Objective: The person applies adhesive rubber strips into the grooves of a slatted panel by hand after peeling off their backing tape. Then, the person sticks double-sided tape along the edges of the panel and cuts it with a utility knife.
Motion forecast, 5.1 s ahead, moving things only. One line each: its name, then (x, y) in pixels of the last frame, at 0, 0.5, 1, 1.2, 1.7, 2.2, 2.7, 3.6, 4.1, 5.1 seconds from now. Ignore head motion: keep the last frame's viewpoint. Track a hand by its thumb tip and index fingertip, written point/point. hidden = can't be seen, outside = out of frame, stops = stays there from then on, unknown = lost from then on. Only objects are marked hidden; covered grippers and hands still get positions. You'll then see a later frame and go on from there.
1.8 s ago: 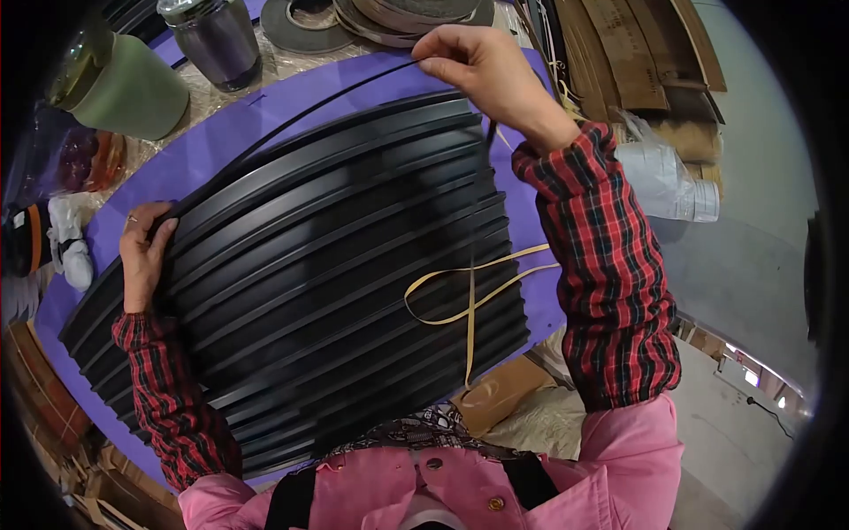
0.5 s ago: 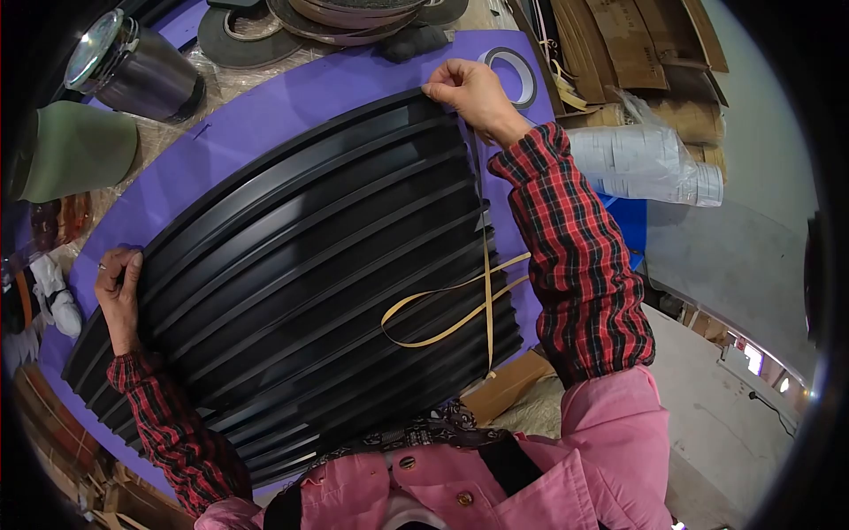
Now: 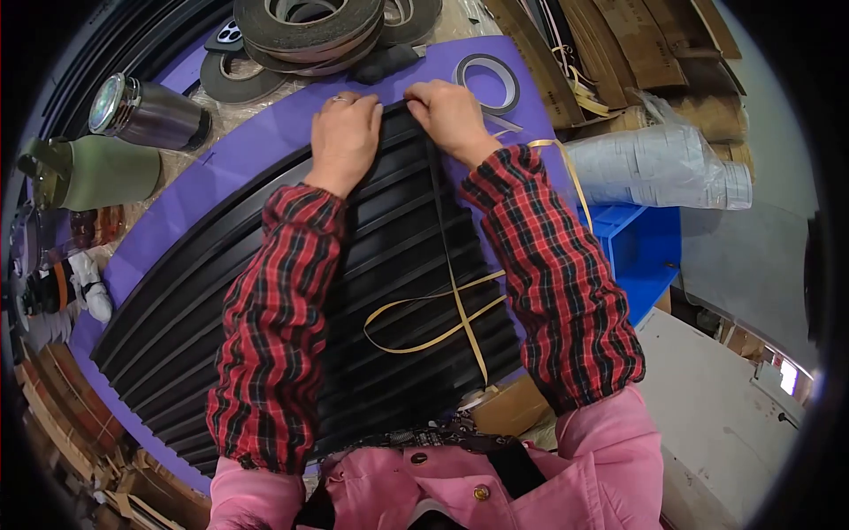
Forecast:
long yellow backing tape: (418, 347) (427, 347) (657, 297) (630, 315) (501, 415) (530, 386) hidden hidden hidden hidden
thin white double-sided tape roll: (486, 83) (486, 83) (486, 83) (486, 83) (486, 83) (486, 83) (486, 83) (486, 83) (486, 83) (302, 357)
long black slat: (378, 427) (378, 427) (378, 427) (378, 427) (378, 427) (378, 427) (378, 427) (351, 395) (339, 365) (339, 365)
left hand: (374, 109)/(369, 102) (393, 107)/(378, 95) (353, 404)/(351, 391) (407, 415)/(408, 399) (438, 348)/(432, 336) (587, 419)/(603, 402) (367, 458)/(363, 447) (300, 467)/(286, 465) (299, 470)/(280, 463) (279, 517)/(276, 505)
right hand: (410, 104)/(409, 96) (465, 96)/(461, 82) (731, 407)/(733, 405) (690, 511)/(690, 511) (603, 506)/(606, 502) (541, 434)/(546, 425) (536, 348)/(541, 343) (411, 423)/(418, 410) (439, 381)/(444, 362) (288, 519)/(262, 489)

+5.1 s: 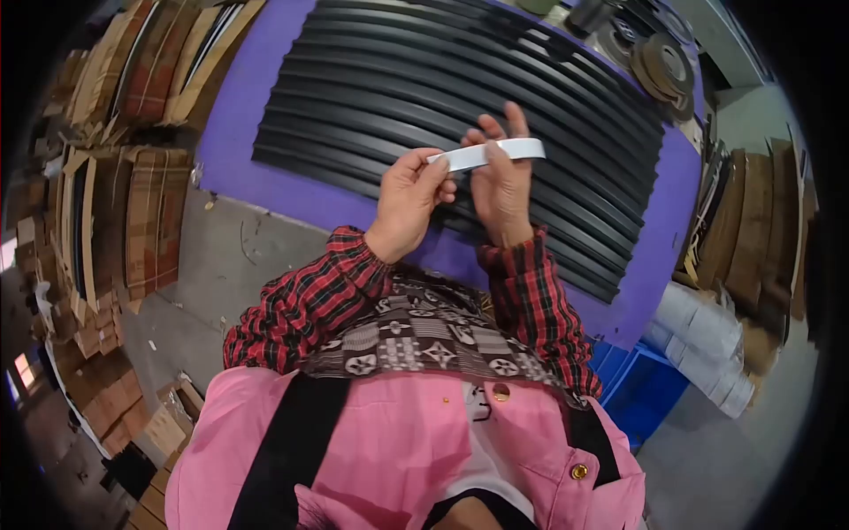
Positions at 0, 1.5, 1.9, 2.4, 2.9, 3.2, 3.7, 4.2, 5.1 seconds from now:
thin white double-sided tape roll: (513, 150) (546, 266) (539, 261) (627, 342) (624, 311) (636, 309) hidden hidden (640, 311)
black-handled utility knife: (664, 114) (664, 114) (664, 114) (664, 114) (664, 114) (664, 114) (663, 110) (692, 157) hidden
left hand: (435, 161)/(443, 155) (257, 147)/(253, 147) (363, 179)/(363, 170) (480, 248)/(508, 244) (470, 246)/(504, 243) (520, 257)/(540, 245) (548, 267)/(565, 251) (548, 264)/(566, 251) (565, 286)/(585, 285)
right hand: (503, 147)/(520, 113) (503, 243)/(520, 245) (499, 242)/(521, 241) (635, 327)/(652, 325) (620, 291)/(622, 296) (616, 304)/(633, 295) (669, 115)/(674, 115) (690, 151)/(695, 150) (600, 323)/(608, 320)

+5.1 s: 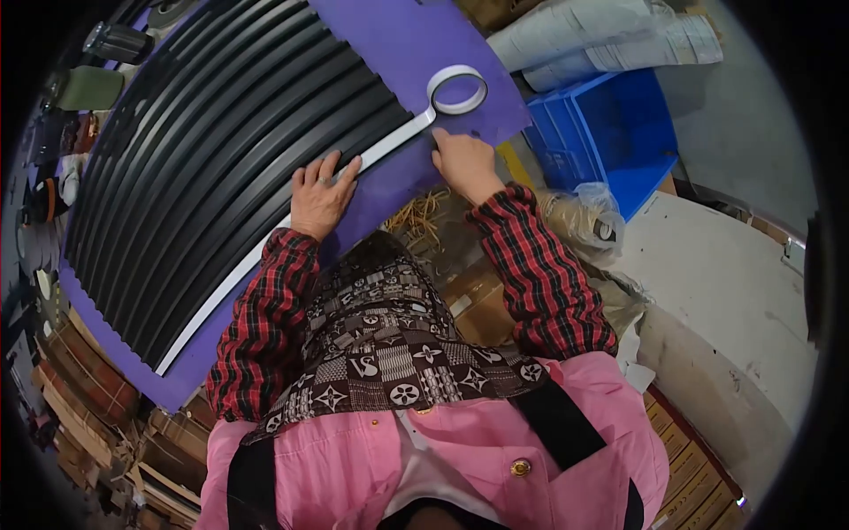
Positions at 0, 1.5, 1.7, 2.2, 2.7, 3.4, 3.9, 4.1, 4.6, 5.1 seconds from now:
thin white double-sided tape roll: (456, 90) (320, 188) (322, 198) (184, 308) (184, 320) (168, 315) (173, 321) (166, 325) stops
black-handled utility knife: hidden (328, 7) (328, 7) (328, 7) (328, 7) (328, 7) (328, 7) (328, 7) (344, 0) (182, 258)
long black slat: (281, 228) (257, 255) (264, 258) (278, 263) stops
left hand: (351, 183)/(359, 160) (215, 318)/(191, 310) (222, 324)/(199, 314) (169, 349)/(171, 338) (162, 375)/(162, 369) (145, 355)/(147, 355) (149, 354)/(149, 361) (152, 350)/(149, 349) (175, 337)/(164, 325) (174, 342)/(165, 333)
right hand: (435, 153)/(440, 139) (317, 214)/(296, 195) (316, 221)/(295, 199) (164, 314)/(161, 255) (183, 333)/(181, 318) (170, 324)/(162, 316) (170, 324)/(168, 318) (187, 358)/(175, 342) (336, 8)/outside (173, 253)/(176, 239)

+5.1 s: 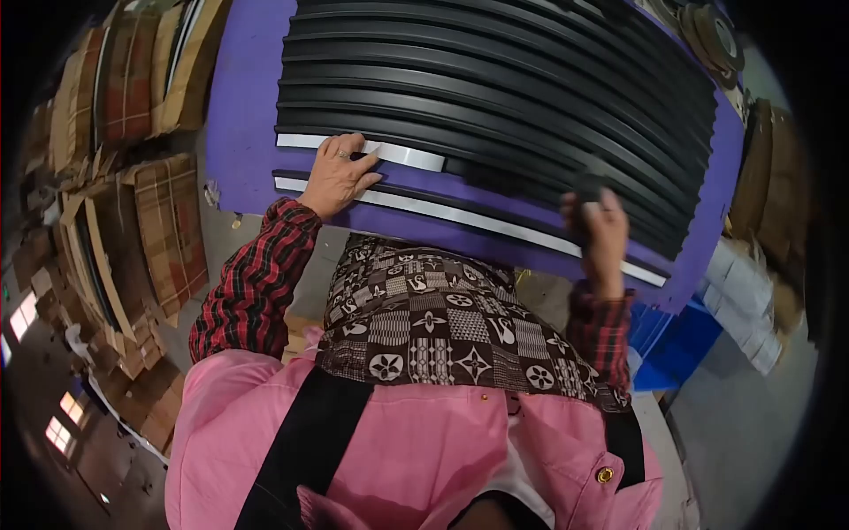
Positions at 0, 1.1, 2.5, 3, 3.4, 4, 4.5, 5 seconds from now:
black-handled utility knife: (588, 205) (386, 151) (709, 194) stops
thick dark tape roll with white liner: hidden hidden hidden hidden hidden hidden (627, 98) (599, 168)
left hand: (372, 173)/(374, 155) (360, 165)/(375, 154) (539, 190)/(547, 177) outside unknown
right hand: (594, 197)/(586, 180) (383, 161)/(402, 148) (707, 193)/(718, 192) (710, 200)/(720, 200) (692, 251)/(697, 243) (654, 170)/(653, 161) (668, 93)/(625, 59) (649, 133)/(602, 100)

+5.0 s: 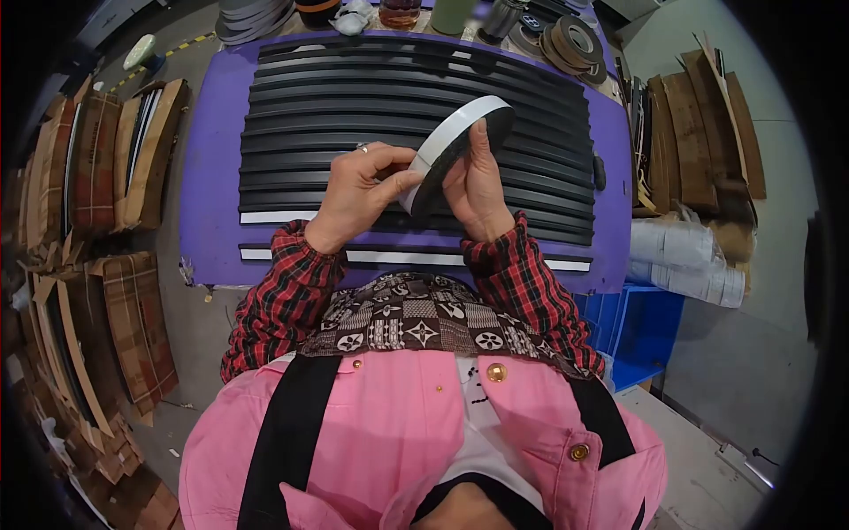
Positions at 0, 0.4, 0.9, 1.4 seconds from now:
thick dark tape roll with white liner: (460, 159) (430, 179) (411, 184) (366, 189)
left hand: (418, 175)/(418, 158) (376, 193)/(383, 186) (360, 197)/(360, 185) (318, 203)/(311, 202)
right hand: (483, 125)/(454, 121) (439, 140)/(418, 140) (416, 142)/(398, 146) (373, 147)/(360, 155)

